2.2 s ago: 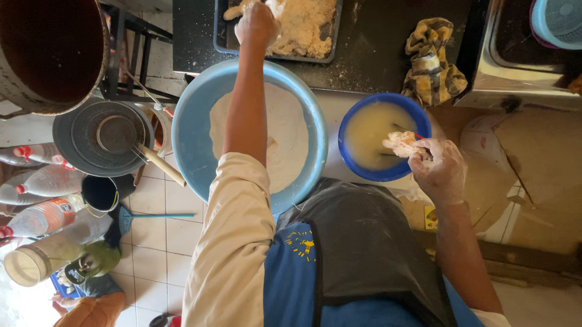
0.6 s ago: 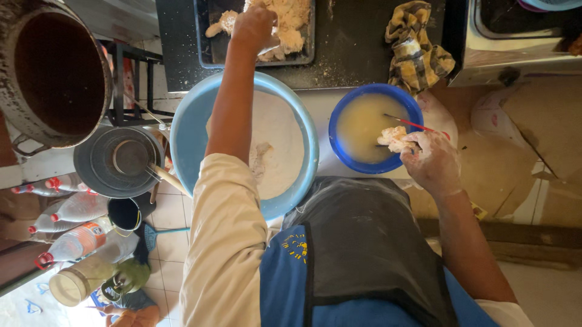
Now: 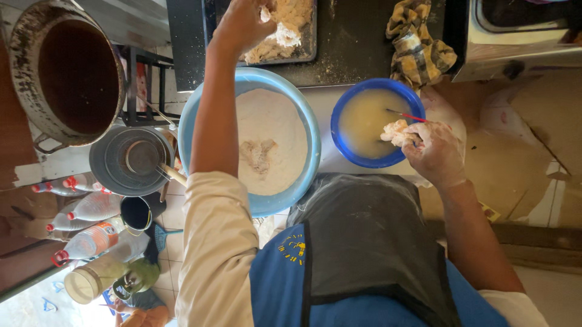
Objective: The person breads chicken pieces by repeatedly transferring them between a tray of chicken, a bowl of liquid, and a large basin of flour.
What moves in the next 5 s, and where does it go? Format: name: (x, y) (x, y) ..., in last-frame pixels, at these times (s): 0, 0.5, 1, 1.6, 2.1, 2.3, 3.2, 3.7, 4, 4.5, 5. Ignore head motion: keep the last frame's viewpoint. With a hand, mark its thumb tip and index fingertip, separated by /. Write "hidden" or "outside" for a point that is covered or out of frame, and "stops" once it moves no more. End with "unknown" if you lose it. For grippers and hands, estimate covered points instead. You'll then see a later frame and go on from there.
floured chicken piece: (398, 134) (406, 127) (405, 124) (401, 126) (400, 124) (405, 123) (366, 113) (253, 148) stops
floured chicken wing piece: (283, 31) (348, 91) (376, 129) (372, 129) (371, 139) (372, 141) (365, 141) (368, 138) (371, 135) (381, 128) (379, 128)
left hand: (272, 25)/(265, 8) (337, 88)/(339, 74) (366, 127)/(368, 120) (366, 130)/(367, 124) (365, 142)/(364, 131) (366, 146)/(364, 135) (368, 146)/(364, 137) (372, 147)/(371, 137) (377, 142)/(377, 132) (382, 136)/(381, 126) (380, 136)/(380, 127)
right hand: (408, 142)/(412, 128) (417, 134)/(420, 127) (418, 134)/(420, 123) (415, 138)/(418, 124) (411, 135)/(416, 126) (412, 134)/(416, 125) (357, 124)/(354, 120) (284, 152)/(280, 147) (275, 95)/(271, 93) (279, 27)/outside (268, 21)/(268, 5)

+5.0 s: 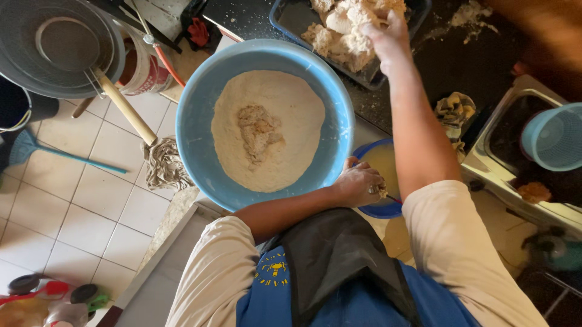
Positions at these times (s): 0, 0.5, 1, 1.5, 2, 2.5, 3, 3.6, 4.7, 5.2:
floured chicken wing piece: (380, 191) (379, 190) (379, 192) (380, 192) (378, 193) (378, 192) (375, 192) (370, 195) (357, 201) (359, 202)
floured chicken piece: hidden hidden hidden hidden (328, 32) (333, 14) (362, 18) (416, 114) (375, 170) (375, 177)
left hand: (378, 197)/(381, 190) (379, 196)/(380, 190) (378, 197)/(381, 189) (377, 197)/(381, 189) (375, 197)/(379, 190) (376, 197)/(378, 190) (372, 197)/(377, 190) (368, 200)/(371, 192) (351, 203)/(353, 195) (351, 205)/(355, 195)
right hand: (361, 30)/(370, 15) (381, 45)/(380, 45) (396, 16)/(399, 9) (366, 34)/(361, 27) (335, 46)/(328, 40) (345, 19)/(345, 12) (378, 22)/(383, 7) (438, 124)/(441, 112) (372, 174)/(372, 167) (371, 183)/(377, 177)

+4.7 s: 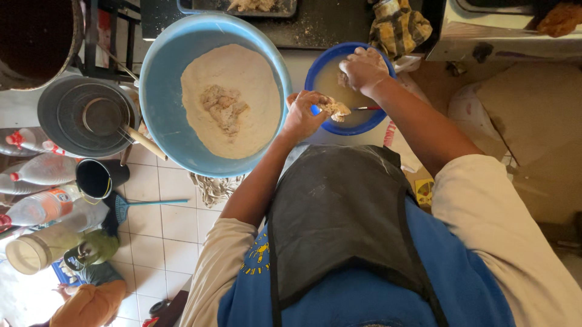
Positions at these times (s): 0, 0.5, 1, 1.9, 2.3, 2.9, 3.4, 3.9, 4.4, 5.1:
floured chicken wing piece: (334, 108) (335, 108) (333, 101) (340, 81) (340, 77) (340, 77) (342, 79) (344, 84) (345, 91) (242, 79)
floured chicken piece: (349, 75) (345, 79) (359, 84) (372, 86) (372, 86) (373, 88) (372, 89) (372, 90) (365, 87) (353, 80)
left hand: (329, 114)/(327, 105) (329, 114)/(328, 104) (329, 104)/(329, 96) (335, 80)/(333, 71) (335, 75)/(333, 67) (336, 75)/(334, 67) (335, 76)/(334, 69) (336, 82)/(336, 75) (329, 89)/(329, 82) (245, 102)/(234, 90)
right hand: (348, 81)/(346, 74) (343, 86)/(349, 78) (361, 88)/(366, 75) (376, 85)/(379, 77) (379, 84)/(381, 78) (380, 85)/(382, 80) (380, 86)/(383, 80) (381, 87)/(383, 80) (375, 87)/(377, 81) (366, 78)/(370, 74)

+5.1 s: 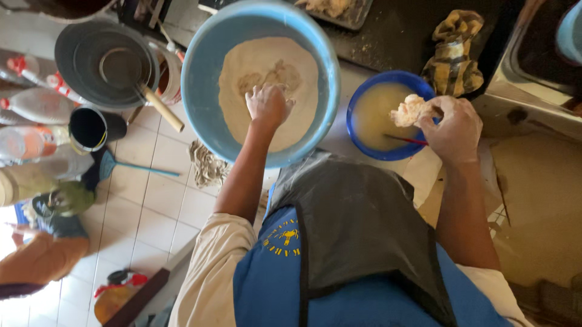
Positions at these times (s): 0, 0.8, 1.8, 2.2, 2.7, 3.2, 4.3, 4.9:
floured chicken piece: (411, 111) (414, 100) (416, 96) (412, 98) (414, 96) stops
left hand: (295, 99)/(286, 84) outside outside outside outside outside outside outside
right hand: (425, 112)/(430, 110) (433, 108)/(438, 101) stops

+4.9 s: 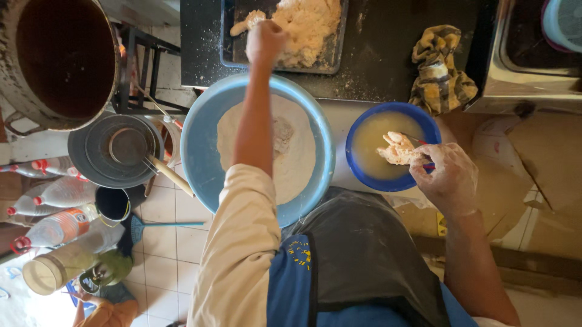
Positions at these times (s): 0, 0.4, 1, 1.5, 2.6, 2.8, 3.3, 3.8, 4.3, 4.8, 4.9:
floured chicken piece: (400, 149) (403, 144) (403, 125) (394, 120) (395, 133) (396, 132) (399, 125) (398, 119) (399, 117) (402, 115) (404, 114)
floured chicken piece: hidden (268, 15) (362, 127) (377, 143) (370, 144) stops
left hand: (284, 34)/(280, 33) (270, 17)/(265, 11) (356, 123)/(354, 116) (372, 142)/(371, 136) (371, 149)/(366, 143) (372, 151)/(368, 145) (380, 160)/(367, 153) (376, 160)/(369, 154) (371, 153)/(366, 150) stops
right hand: (416, 160)/(419, 151) (421, 158)/(424, 149) (432, 150)/(435, 148) (425, 144)/(429, 139) (419, 158)/(423, 156) (420, 153)/(421, 152) (406, 147)/(407, 145) (407, 144)/(406, 141) (407, 139)/(407, 135) (414, 137)/(413, 132) (413, 133)/(413, 129)

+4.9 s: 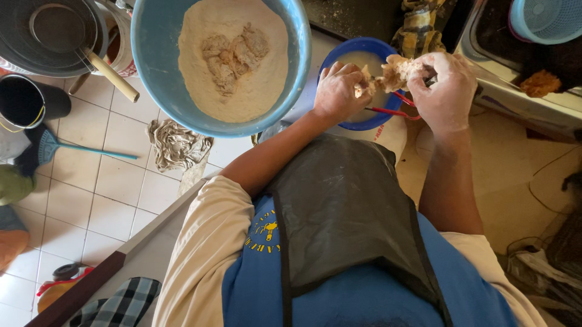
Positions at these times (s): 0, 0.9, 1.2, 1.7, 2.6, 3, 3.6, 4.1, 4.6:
floured chicken piece: (398, 74) (395, 72) (372, 43) (238, 88) stops
floured chicken piece: (364, 84) (366, 85) (366, 92) (376, 88) (396, 80) (392, 74) stops
left hand: (366, 95)/(362, 89) (370, 95)/(365, 90) (370, 100)/(366, 98) (379, 96)/(377, 88) (393, 94)/(394, 87) (387, 87)/(389, 82) stops
right hand: (419, 72)/(421, 67) (414, 70)/(412, 65) (379, 48)/(376, 46) (299, 49)/(300, 48) outside outside outside outside outside

